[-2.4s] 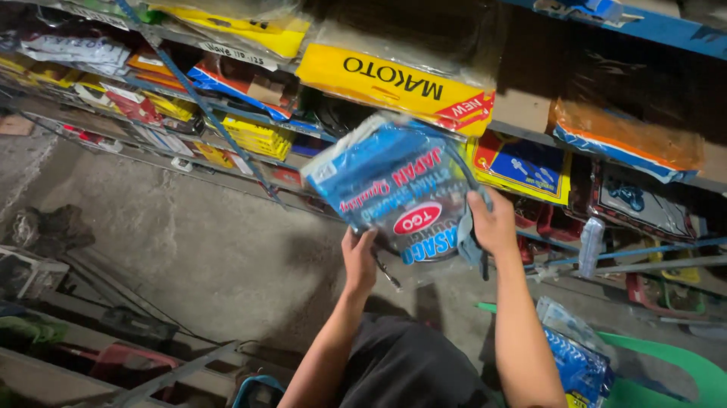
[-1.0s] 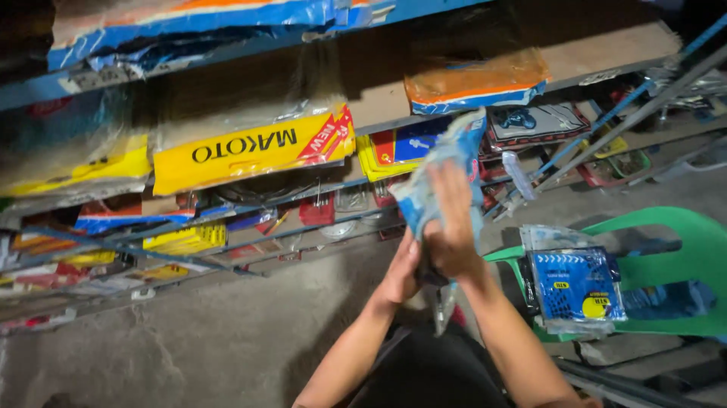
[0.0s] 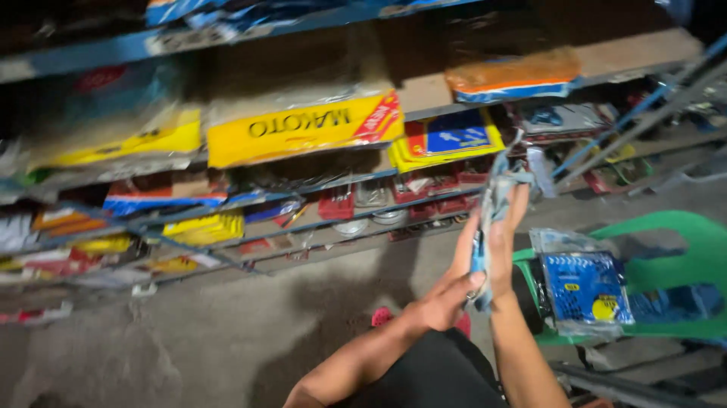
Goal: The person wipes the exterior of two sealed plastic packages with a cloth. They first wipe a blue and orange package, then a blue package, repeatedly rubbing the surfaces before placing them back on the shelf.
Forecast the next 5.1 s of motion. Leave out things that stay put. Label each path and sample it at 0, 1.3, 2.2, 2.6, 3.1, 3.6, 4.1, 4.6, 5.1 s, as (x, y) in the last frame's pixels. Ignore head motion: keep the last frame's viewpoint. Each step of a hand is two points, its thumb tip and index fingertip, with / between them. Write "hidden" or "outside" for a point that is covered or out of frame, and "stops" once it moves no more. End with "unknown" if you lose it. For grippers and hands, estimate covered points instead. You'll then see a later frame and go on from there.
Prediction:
blue and clear Takasago plastic package: (486, 221) (389, 237) (387, 233) (435, 231) (485, 234) (543, 243) (593, 227) (624, 218) (597, 165)
light blue cloth: (500, 198) (400, 190) (440, 236) (476, 268) (509, 264) (570, 248) (607, 263) (589, 261) (582, 178)
left hand: (479, 270)/(474, 207) (375, 257)/(372, 213) (438, 253)/(422, 195) (474, 257)/(472, 204) (529, 235)/(518, 192) (597, 238)/(591, 197) (634, 210)/(646, 180) (692, 190)/(679, 157) (612, 146)/(606, 130)
right hand: (490, 222)/(518, 186) (411, 208)/(390, 198) (424, 226)/(400, 227) (493, 224)/(465, 227) (549, 230)/(529, 207) (589, 245)/(568, 219) (651, 251)/(645, 215) (637, 254)/(616, 214) (559, 214)/(571, 192)

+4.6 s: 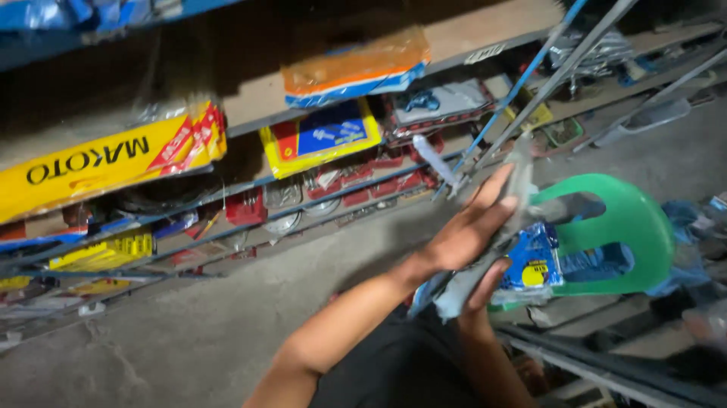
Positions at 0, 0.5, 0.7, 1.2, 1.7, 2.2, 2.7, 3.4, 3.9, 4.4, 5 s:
blue and clear Takasago plastic package: (483, 232) (450, 180) (420, 185) (360, 183) (327, 216) (317, 226) (349, 215) (402, 206) (380, 221) (396, 207) (395, 204)
light blue cloth: (468, 278) (453, 187) (427, 168) (329, 191) (298, 189) (272, 193) (371, 161) (411, 155) (466, 168) (486, 177) (468, 124)
left hand: (519, 206)/(514, 163) (431, 176)/(439, 149) (410, 191)/(417, 145) (313, 185)/(342, 180) (283, 197)/(309, 178) (243, 197)/(280, 178) (286, 219)/(344, 175) (386, 211)/(394, 178) (340, 213)/(322, 155) (384, 198)/(371, 192) (360, 210)/(344, 200)
right hand: (506, 264)/(486, 221) (441, 227)/(443, 205) (409, 183)/(422, 144) (310, 221)/(332, 166) (277, 219)/(303, 167) (231, 224)/(252, 162) (352, 184)/(370, 139) (398, 187)/(393, 147) (401, 164)/(415, 171) (387, 166)/(413, 168) (357, 166)/(389, 161)

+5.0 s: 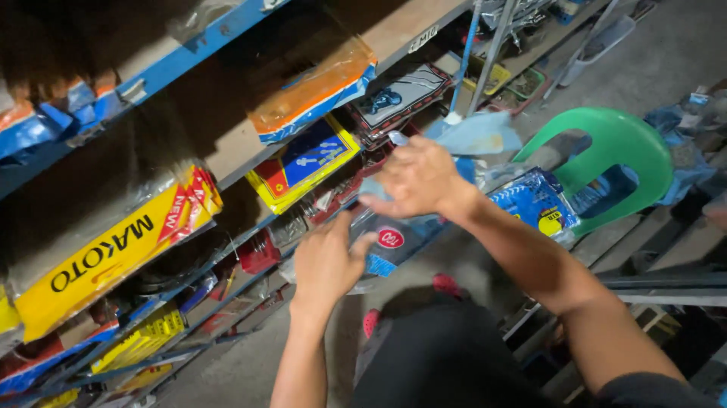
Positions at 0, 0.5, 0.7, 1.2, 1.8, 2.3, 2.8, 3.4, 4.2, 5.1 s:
blue and clear Takasago plastic package: (403, 227) (399, 226) (396, 223) (386, 240) (359, 236) (388, 208) (384, 212) (340, 222) (380, 240) (406, 208)
light blue cloth: (463, 138) (440, 132) (451, 111) (407, 200) (514, 150) (475, 176) (471, 164) (433, 166) (422, 191) (409, 167)
left hand: (370, 238)/(352, 230) (356, 247)/(348, 250) (349, 247)/(346, 246) (389, 232)/(372, 233) (316, 233)/(312, 237) (337, 212)/(336, 220) (327, 224)/(326, 229) (269, 256)/(212, 240) (354, 196)/(347, 205) (375, 176)/(374, 182)
right hand: (360, 197)/(390, 186) (440, 107)/(451, 124) (471, 91)/(441, 94) (380, 184)/(427, 195) (528, 127)/(517, 133) (446, 191)/(453, 183) (452, 173)/(464, 195) (420, 192)/(411, 187) (414, 212)/(422, 217) (404, 175)/(430, 177)

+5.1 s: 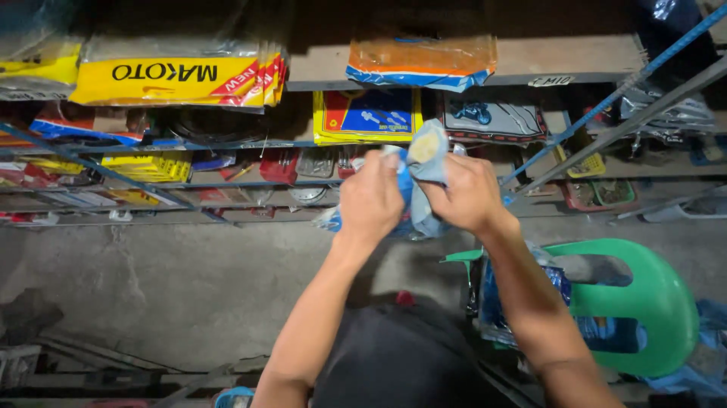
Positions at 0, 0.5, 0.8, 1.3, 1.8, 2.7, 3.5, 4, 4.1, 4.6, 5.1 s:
blue and clear Takasago plastic package: (403, 204) (365, 191) (320, 183) (303, 184) (352, 194) (345, 193) (331, 179) (337, 189) (341, 192) (344, 204) (342, 202)
light blue cloth: (427, 168) (422, 159) (403, 152) (366, 160) (467, 190) (394, 166) (383, 170) (407, 190) (388, 190) (410, 204) (407, 205)
left hand: (392, 159)/(389, 165) (318, 141)/(325, 157) (246, 133)/(262, 150) (263, 132)/(275, 146) (280, 118)/(290, 144) (296, 140)/(308, 157) (301, 137)/(311, 154) (276, 134)/(293, 145) (305, 147)/(315, 151) (283, 145)/(292, 161) (281, 143)/(291, 162)
right hand: (418, 172)/(441, 188) (402, 150)/(426, 179) (380, 141)/(406, 163) (347, 148)/(363, 177) (440, 185)/(470, 212) (374, 168)/(410, 173) (364, 164)/(383, 151) (403, 192)/(419, 178) (382, 199)/(406, 184) (407, 203)/(430, 195) (402, 204)/(428, 201)

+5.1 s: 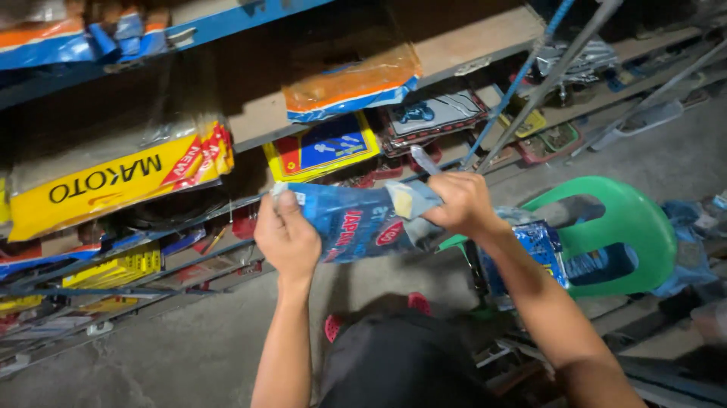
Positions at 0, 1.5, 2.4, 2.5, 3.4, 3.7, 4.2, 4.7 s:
blue and clear Takasago plastic package: (358, 223) (399, 208) (397, 201) (400, 195) (360, 233) (342, 235) (314, 233) (369, 196)
light blue cloth: (413, 204) (459, 167) (429, 141) (438, 144) (358, 190) (342, 195) (341, 195) (555, 112)
left hand: (287, 190)/(300, 204) (364, 220)/(362, 216) (366, 216)/(367, 218) (366, 219)/(366, 222) (340, 213)/(350, 199) (319, 219)/(319, 206) (280, 221)/(290, 210) (320, 188)/(322, 182)
right hand: (409, 205)/(431, 194) (476, 140)/(488, 135) (435, 141)/(456, 109) (438, 132)/(456, 106) (346, 158)/(358, 149) (312, 187)/(340, 170) (323, 173)/(354, 176) (596, 122)/(576, 129)

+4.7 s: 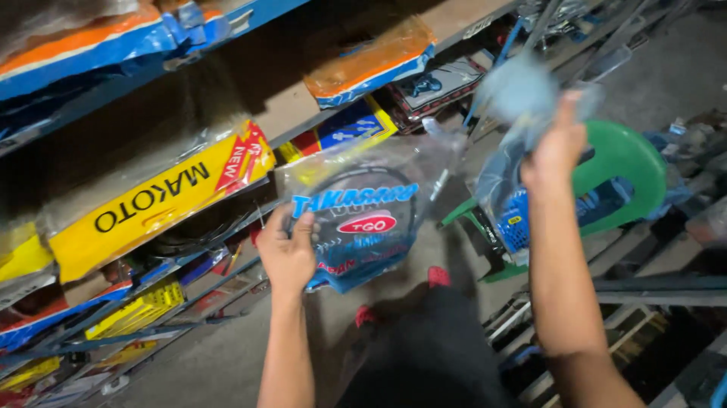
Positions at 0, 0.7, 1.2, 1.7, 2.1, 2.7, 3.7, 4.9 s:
blue and clear Takasago plastic package: (361, 213) (421, 165) (444, 158) (439, 164) (389, 191) (375, 230) (398, 189) (401, 183)
light blue cloth: (523, 96) (577, 88) (507, 108) (479, 132) (391, 127) (397, 171) (460, 104) (430, 120)
left hand: (311, 215)/(311, 209) (362, 179)/(364, 180) (385, 175)/(379, 172) (423, 171)/(409, 140) (370, 191)/(357, 195) (356, 215)/(344, 218) (363, 202)/(363, 193) (369, 196)/(371, 188)
right hand: (563, 100)/(545, 109) (592, 116)/(604, 97) (490, 125)/(501, 95) (472, 132)/(471, 120) (392, 124)/(401, 129) (390, 160)/(402, 160) (480, 117)/(502, 71) (420, 119)/(419, 117)

